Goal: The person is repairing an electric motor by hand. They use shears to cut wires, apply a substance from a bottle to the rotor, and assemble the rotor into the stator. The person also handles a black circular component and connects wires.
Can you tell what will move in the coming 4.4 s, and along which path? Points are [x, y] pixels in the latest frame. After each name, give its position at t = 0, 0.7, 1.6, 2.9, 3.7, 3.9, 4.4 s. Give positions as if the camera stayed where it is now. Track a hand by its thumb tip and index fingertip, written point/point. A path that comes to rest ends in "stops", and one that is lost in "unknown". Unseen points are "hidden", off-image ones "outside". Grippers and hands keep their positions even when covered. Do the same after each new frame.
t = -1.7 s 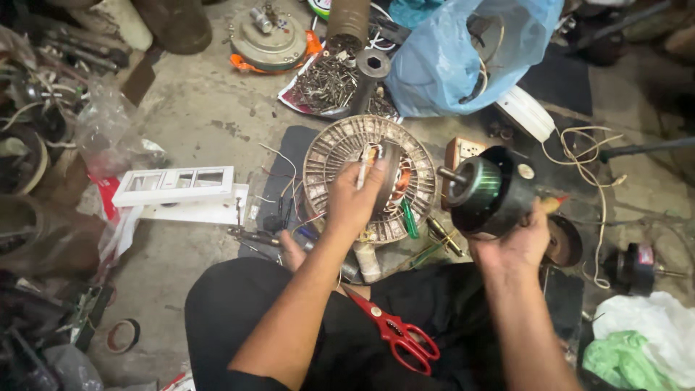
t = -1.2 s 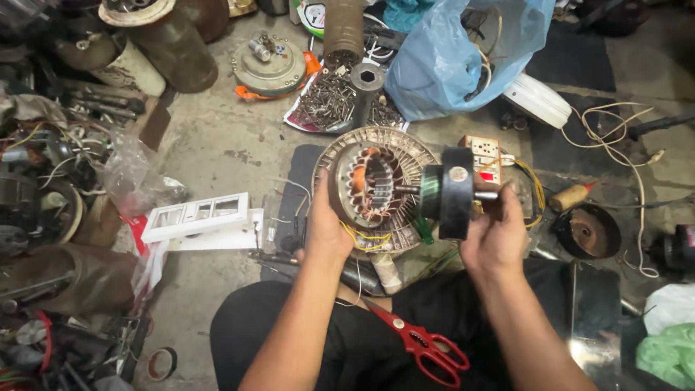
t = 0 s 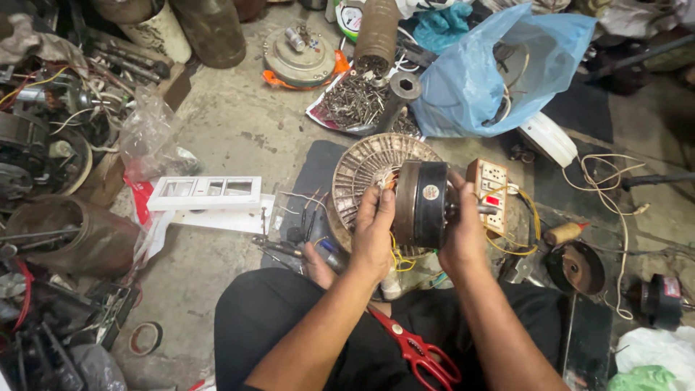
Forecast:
rotor with black end cover: [432, 204] [450, 213] [464, 214] [417, 207] [414, 200] [419, 204] [403, 201]
copper-wound stator with lead wires: [400, 202] [421, 209] [440, 206] [416, 206] [413, 201] [418, 205] [401, 202]
left hand: [387, 193]/[397, 191] [414, 206]/[407, 199] [447, 222]/[425, 199] [370, 178]/[379, 171] [367, 175]/[398, 179] [371, 179]/[404, 177] [358, 179]/[390, 175]
right hand: [470, 186]/[444, 172] [456, 199]/[441, 185] [489, 197]/[441, 181] [462, 212]/[432, 201] [470, 198]/[445, 196] [474, 198]/[448, 194] [459, 205]/[442, 200]

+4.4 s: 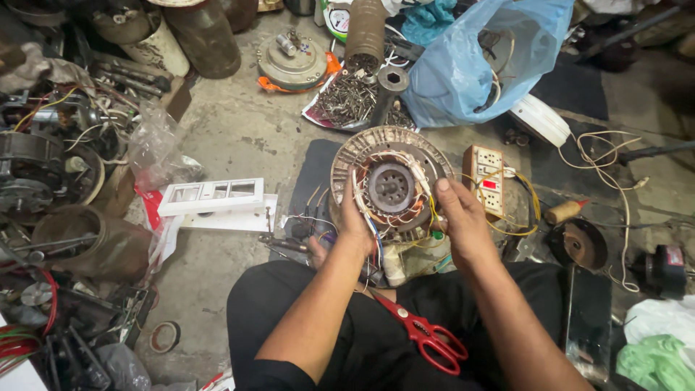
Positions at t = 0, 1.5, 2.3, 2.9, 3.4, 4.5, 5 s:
rotor with black end cover: [393, 188] [459, 199] [437, 207] [444, 204] [518, 196] [447, 227] [451, 230]
copper-wound stator with lead wires: [392, 189] [423, 191] [404, 205] [404, 202] [370, 190] [381, 172] [381, 172]
left hand: [350, 170]/[381, 165] [419, 208]/[407, 155] [372, 179]/[382, 172] [384, 182]/[400, 175] [344, 171]/[358, 173] [376, 208]/[359, 209] [368, 211]/[366, 191]
right hand: [446, 186]/[431, 184] [433, 181]/[415, 169] [450, 190]/[429, 185] [464, 189]/[444, 179] [560, 188]/[545, 182] [446, 225]/[447, 227] [441, 265]/[456, 245]

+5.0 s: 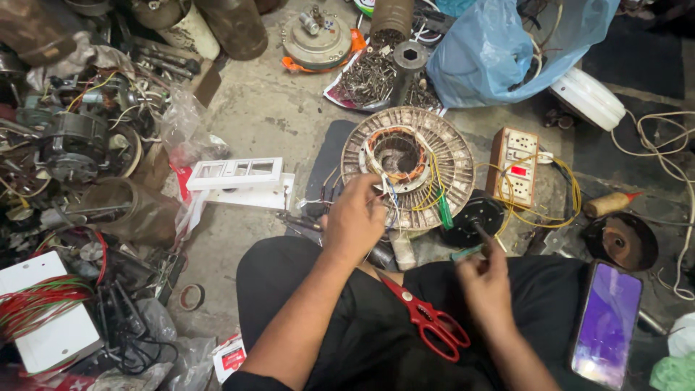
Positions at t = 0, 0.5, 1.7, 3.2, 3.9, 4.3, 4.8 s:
red-handled shears: [424, 314] [422, 323] [453, 299] [424, 257] [424, 259] [422, 262] [456, 235]
left hand: [380, 202]/[377, 181] [396, 202]/[393, 191] [373, 239]/[374, 233] [389, 217]/[381, 215] [387, 222]/[381, 217] [382, 227]/[379, 223] [372, 231]/[373, 225]
right hand: [463, 260]/[481, 240] [434, 349]/[440, 335] [443, 319]/[442, 322] [426, 271]/[424, 284] [431, 274]/[422, 278] [429, 278]/[420, 282] [466, 249]/[469, 255]

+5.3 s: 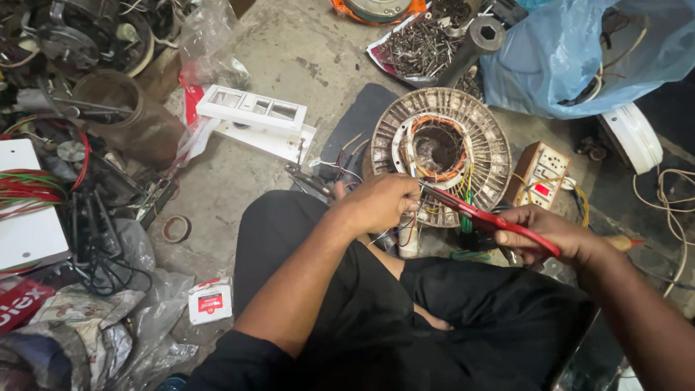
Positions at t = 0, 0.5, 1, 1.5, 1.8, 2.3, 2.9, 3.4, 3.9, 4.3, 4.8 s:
copper-wound stator with lead wires: [434, 150] [434, 150] [434, 150] [434, 150] [434, 150] [447, 141] [446, 144] [443, 148] [446, 152] [446, 140] [449, 142]
red-handled shears: [491, 218] [505, 247] [430, 315] [440, 294] stops
left hand: [412, 206]/[409, 203] [378, 216]/[380, 213] [419, 184]/[417, 193] [477, 305]/[479, 293] [435, 336]/[439, 318] [435, 122]/[429, 85] [432, 122]/[427, 106] [430, 125]/[428, 108] [431, 124]/[430, 113] [452, 112]/[450, 88] [448, 104]/[454, 93]
right hand: [498, 237]/[493, 241] [499, 262]/[510, 268] [447, 354]/[451, 337] [484, 273]/[482, 255] [539, 269]/[510, 261] [420, 215]/[440, 195] [598, 189]/[596, 186] [459, 122]/[467, 109] [460, 122]/[467, 112] [467, 116]/[480, 108] [472, 113]/[481, 101]

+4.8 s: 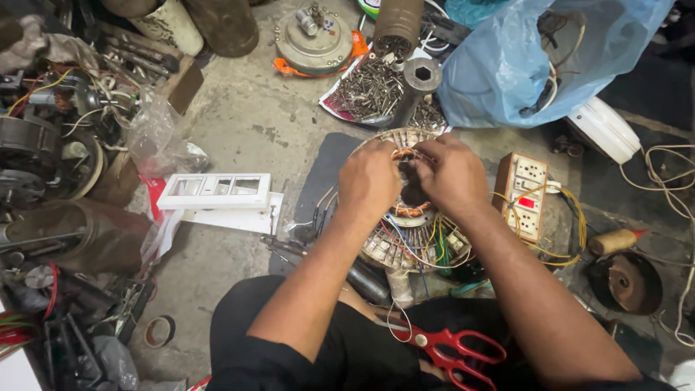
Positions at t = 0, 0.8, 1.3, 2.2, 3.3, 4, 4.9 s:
copper-wound stator with lead wires: [408, 187] [405, 177] [400, 174] stops
left hand: [390, 162]/[392, 151] [374, 176]/[377, 155] [395, 213]/[384, 214] [382, 335]/[389, 316] [384, 213]/[382, 201] [376, 214]/[380, 217] [384, 250]/[380, 246]
right hand: [415, 164]/[419, 151] [436, 175]/[445, 159] [424, 227]/[448, 196] [461, 267]/[450, 269] [381, 258]/[381, 231] [346, 330]/[337, 308] [375, 313]/[370, 303]

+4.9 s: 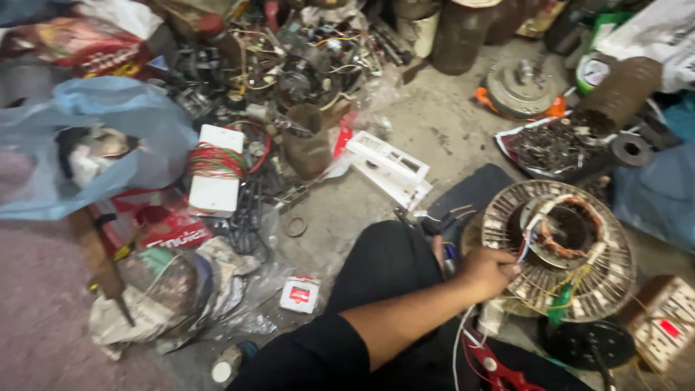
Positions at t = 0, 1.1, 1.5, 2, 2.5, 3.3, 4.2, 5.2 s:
rotor with black end cover: [590, 342] [590, 342] [590, 342] [590, 342] [590, 342] [595, 334] [615, 325] [596, 319]
copper-wound stator with lead wires: [564, 229] [564, 229] [564, 229] [564, 229] [571, 229] [625, 236] stops
left hand: [521, 270]/[517, 266] [449, 229]/[442, 203] [534, 226]/[537, 176] [578, 262]/[595, 192] [600, 273]/[604, 185] [670, 370]/outside outside [639, 262]/[677, 290]
right hand: [491, 305]/[491, 295] outside outside outside outside outside outside outside

